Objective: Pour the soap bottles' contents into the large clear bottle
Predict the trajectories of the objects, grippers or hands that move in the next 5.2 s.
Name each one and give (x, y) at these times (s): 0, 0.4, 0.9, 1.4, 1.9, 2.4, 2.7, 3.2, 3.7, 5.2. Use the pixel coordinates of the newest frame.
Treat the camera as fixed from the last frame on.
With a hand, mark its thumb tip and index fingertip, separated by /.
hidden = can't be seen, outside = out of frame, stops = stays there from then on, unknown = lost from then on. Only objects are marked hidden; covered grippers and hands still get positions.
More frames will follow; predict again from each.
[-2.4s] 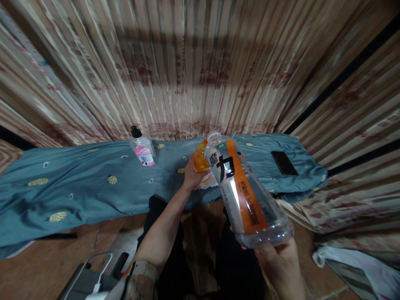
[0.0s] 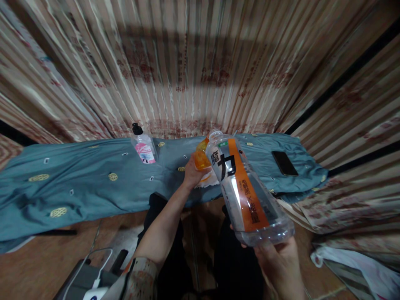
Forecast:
right hand: (248, 234)/(261, 201) (252, 232)/(261, 200) (251, 233)/(261, 201) (250, 235)/(261, 202) (253, 231)/(259, 202) (254, 231)/(259, 201) (254, 231)/(259, 201) (254, 227)/(260, 198) (251, 225)/(256, 202) (261, 228)/(262, 202)

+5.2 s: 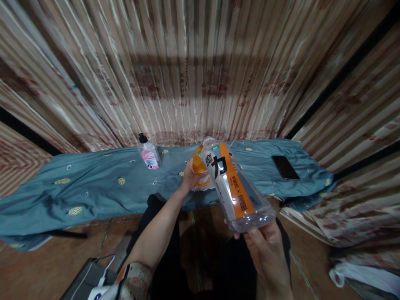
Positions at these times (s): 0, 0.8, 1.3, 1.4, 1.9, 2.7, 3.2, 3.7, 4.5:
right hand: (245, 221)/(251, 200) (246, 225)/(251, 207) (245, 225)/(250, 210) (245, 225)/(250, 208) (245, 226)/(252, 212) (249, 227)/(253, 212) (247, 226)/(252, 210) (246, 226)/(253, 202) (245, 227)/(252, 214)

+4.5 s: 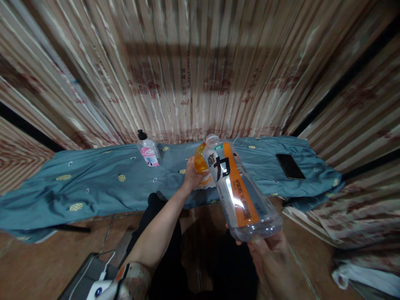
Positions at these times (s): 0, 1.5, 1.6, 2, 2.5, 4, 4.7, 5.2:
right hand: (246, 230)/(254, 216) (245, 230)/(256, 201) stops

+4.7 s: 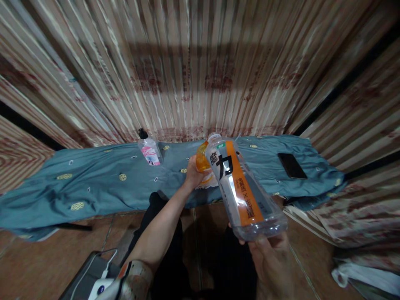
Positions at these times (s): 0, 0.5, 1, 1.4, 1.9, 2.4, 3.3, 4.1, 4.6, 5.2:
right hand: (249, 228)/(258, 204) (256, 225)/(258, 204) (259, 223)/(258, 208) (259, 222)/(261, 204) (256, 220)/(253, 221) (256, 220)/(254, 217) (263, 223)/(259, 220) (263, 223)/(260, 215) (262, 224)/(257, 217) (263, 223)/(257, 219)

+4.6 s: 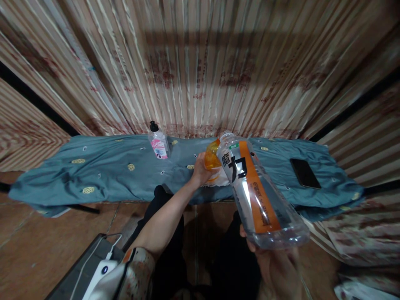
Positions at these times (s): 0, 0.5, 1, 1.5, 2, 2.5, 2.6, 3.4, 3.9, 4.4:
right hand: (272, 230)/(266, 222) (273, 230)/(266, 224) (273, 231)/(265, 220) (271, 230)/(266, 230) (269, 231)/(263, 212) (269, 231)/(264, 231) (271, 231)/(265, 232) (272, 230)/(263, 219) (270, 230)/(264, 224) (270, 230)/(264, 219)

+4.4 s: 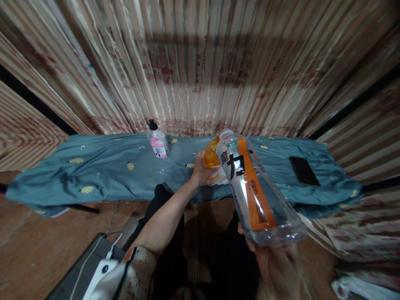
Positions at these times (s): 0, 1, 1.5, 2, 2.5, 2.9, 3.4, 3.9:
right hand: (270, 228)/(265, 216) (270, 227)/(263, 212) (271, 229)/(266, 227) (273, 231)/(266, 229) (272, 231)/(267, 226) (272, 231)/(266, 220) (272, 230)/(267, 233) (273, 231)/(266, 233)

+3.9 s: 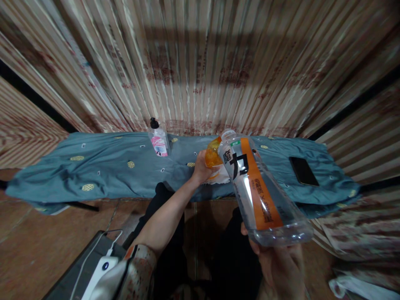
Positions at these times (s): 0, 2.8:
left hand: (218, 167)/(212, 155) (222, 164)/(213, 143)
right hand: (275, 229)/(268, 231) (275, 229)/(266, 211)

